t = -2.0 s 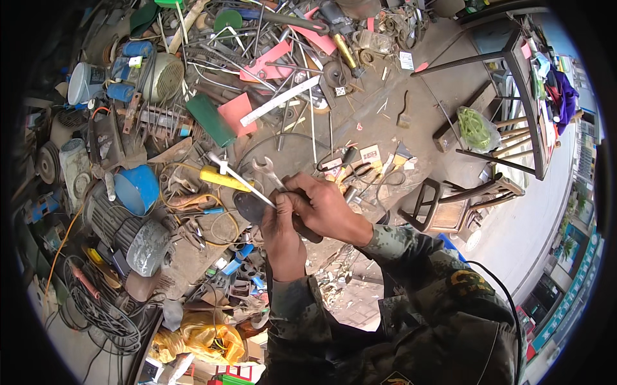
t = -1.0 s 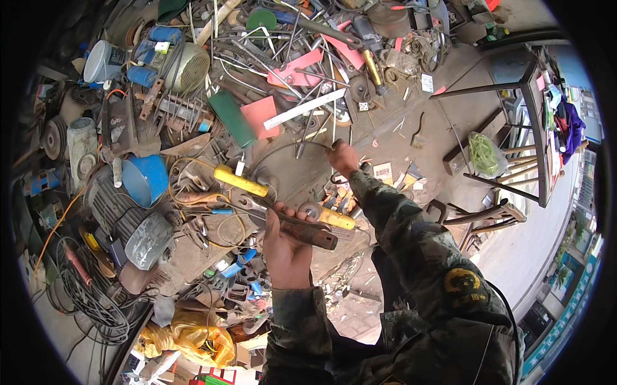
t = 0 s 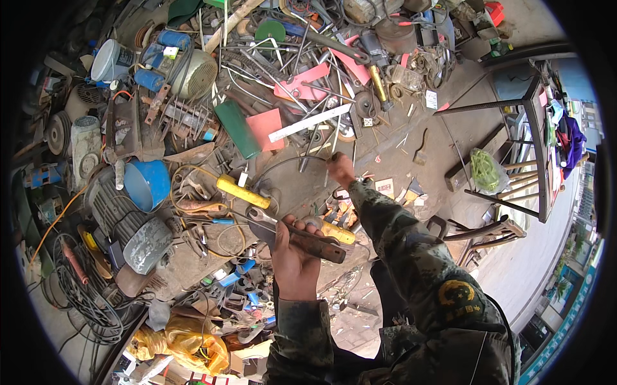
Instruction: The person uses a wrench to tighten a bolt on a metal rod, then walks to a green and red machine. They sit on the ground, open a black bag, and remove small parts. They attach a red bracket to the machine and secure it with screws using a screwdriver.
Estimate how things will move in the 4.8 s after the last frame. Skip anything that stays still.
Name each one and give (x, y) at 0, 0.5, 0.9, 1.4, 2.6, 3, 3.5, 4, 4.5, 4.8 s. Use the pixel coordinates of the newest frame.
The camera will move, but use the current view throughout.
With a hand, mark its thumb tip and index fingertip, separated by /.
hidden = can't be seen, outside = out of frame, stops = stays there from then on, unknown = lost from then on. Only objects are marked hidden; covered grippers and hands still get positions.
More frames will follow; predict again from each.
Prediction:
wooden-handled screwdriver and steel wrench bunch: (298, 236) (299, 236) (302, 235) (299, 240) (309, 240) (300, 235) (272, 238) (268, 240) (258, 241) (252, 246)
salmon-red rectangular sheet: (266, 130) (266, 130) (266, 130) (266, 130) (266, 130) (266, 130) (266, 130) (242, 157) (251, 159) (256, 158)
long thin silver rod: (333, 151) (340, 149) (340, 149) (340, 149) (316, 148) (331, 161) (334, 147) stops
left hand: (275, 223)/(291, 219) (281, 224)/(295, 218) (282, 224)/(296, 218) (279, 227)/(294, 222) (291, 227)/(305, 224) (280, 225)/(295, 218) (248, 230)/(262, 221) (247, 231)/(260, 222) (239, 233)/(250, 222) (234, 239)/(243, 230)
right hand: (328, 160)/(332, 160) (347, 158)/(357, 161) (351, 169)/(361, 167) (339, 171)/(346, 167) (323, 149)/(324, 145) (328, 144)/(328, 138) (268, 134)/(276, 124) (240, 154)/(249, 139) (249, 135)/(271, 123) (239, 131)/(273, 119)

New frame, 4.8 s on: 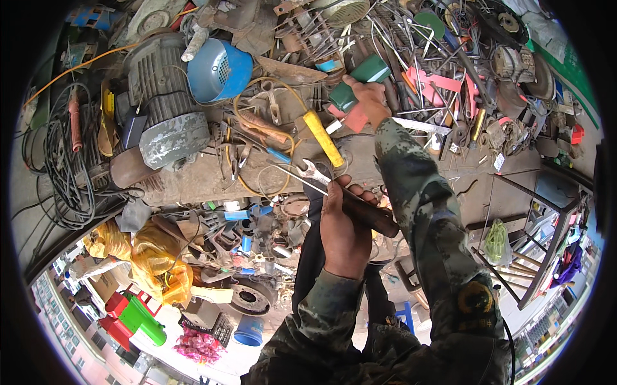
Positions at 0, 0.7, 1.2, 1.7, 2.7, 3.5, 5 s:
wooden-handled screwdriver and steel wrench bunch: (347, 201) (365, 201) (366, 195) (368, 194) (375, 202) (386, 201) (365, 123)
curved dark green sheet: (359, 83) (431, 65) (369, 98) (374, 115) (339, 97) stops
salmon-red rectangular sheet: (351, 115) (405, 84) (345, 118) (344, 122) (306, 112) stops
left hand: (330, 184)/(347, 180) (349, 182)/(366, 179) (352, 178)/(368, 174) (352, 176)/(368, 171) (360, 182)/(376, 180) (372, 178)/(385, 177) (355, 103)/(370, 107)
right hand: (346, 80)/(378, 91) (418, 68)/(423, 62) (362, 96)/(366, 94) (370, 108)/(369, 105) (380, 145)/(378, 149) (402, 148)/(398, 149) (378, 29)/(381, 36)

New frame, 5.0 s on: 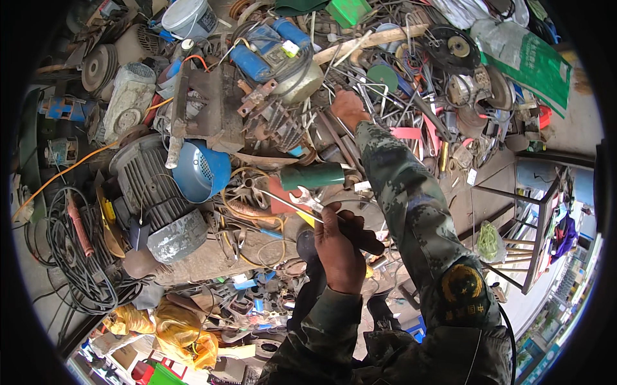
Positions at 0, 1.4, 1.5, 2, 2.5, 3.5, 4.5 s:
wooden-handled screwdriver and steel wrench bunch: (337, 223) (348, 224) (350, 232) (405, 269) (376, 277) (339, 293) (353, 297)
left hand: (327, 210)/(340, 206) (337, 211)/(349, 206) (337, 218)/(347, 212) (394, 263)/(410, 255) (367, 265)/(374, 262) (320, 278)/(330, 284) (331, 282)/(341, 286)
right hand: (335, 94)/(339, 99) (341, 128)/(348, 127) (345, 148)/(351, 146) (412, 277)/(414, 261) (411, 275)/(410, 271) (397, 242)/(397, 247) (387, 214)/(386, 213)

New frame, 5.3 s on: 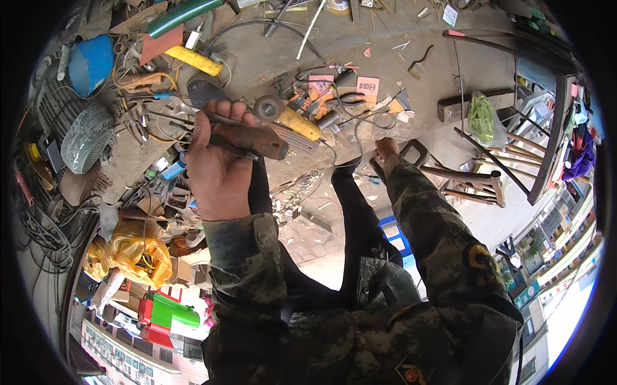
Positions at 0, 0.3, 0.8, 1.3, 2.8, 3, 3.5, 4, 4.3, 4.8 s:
wooden-handled screwdriver and steel wrench bunch: (229, 133) (233, 124) (228, 118) (228, 121) (245, 117) (243, 117) (247, 120) (242, 124) (284, 139) (362, 224)
left hand: (195, 114)/(216, 102) (203, 110)/(226, 89) (199, 110)/(222, 86) (193, 113)/(217, 86) (220, 94)/(239, 77) (219, 95)/(237, 77) (224, 96)/(242, 81) (222, 96)/(239, 81) (276, 105)/(288, 110) (392, 226)/(383, 228)
right hand: (377, 141)/(375, 147) (361, 119)/(360, 126) (336, 106)/(337, 109) (340, 111)/(342, 111) (337, 98)/(340, 100) (337, 100)/(339, 102) (336, 106)/(339, 106) (333, 105)/(334, 108) (328, 113)/(322, 122) (361, 199)/(352, 211)

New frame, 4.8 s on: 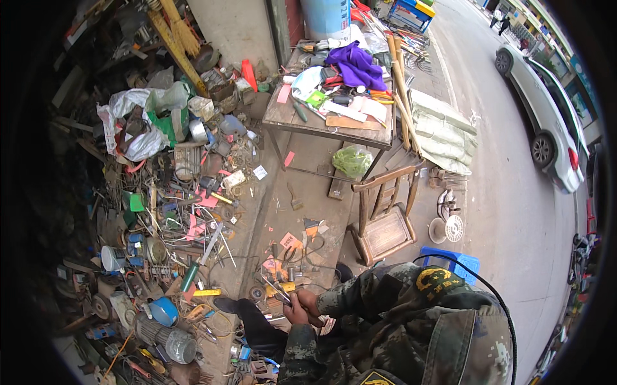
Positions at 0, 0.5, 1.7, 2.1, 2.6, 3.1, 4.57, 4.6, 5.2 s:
wooden-handled screwdriver and steel wrench bunch: (292, 303) (308, 299) (338, 354) (426, 360) (479, 295) (465, 355) outside outside (423, 366)
left hand: (291, 292)/(297, 296) (306, 287)/(309, 288) (332, 349)/(340, 348) (420, 359)/(428, 354) (469, 293)/(471, 285) (462, 360)/(462, 357) outside outside (409, 371)/(419, 368)
right hand: (290, 294)/(291, 302) (312, 287)/(312, 295) (328, 340)/(334, 345) outside unknown

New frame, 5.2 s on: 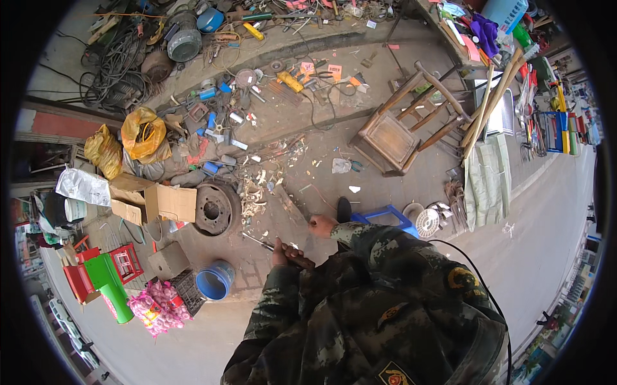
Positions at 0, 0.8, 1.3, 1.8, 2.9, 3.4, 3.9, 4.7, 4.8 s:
wooden-handled screwdriver and steel wrench bunch: (285, 253) (306, 162) (293, 159) (305, 161) (332, 192) (339, 184) (323, 219) (374, 323) (354, 335)
left hand: (273, 237)/(281, 248) (303, 151)/(311, 158) (287, 156)/(300, 154) (297, 161)/(311, 158) (324, 190)/(334, 189) (332, 181)/(339, 180) (310, 223)/(317, 218) (369, 328)/(369, 322) (351, 340)/(351, 334)
right hand: (305, 227)/(311, 225) (304, 143)/(305, 162) (283, 145)/(289, 159) (285, 151)/(301, 156) (327, 101)/(335, 95) (334, 87)/(339, 87) (309, 146)/(311, 142) (276, 193)/(275, 188) (271, 211)/(270, 206)

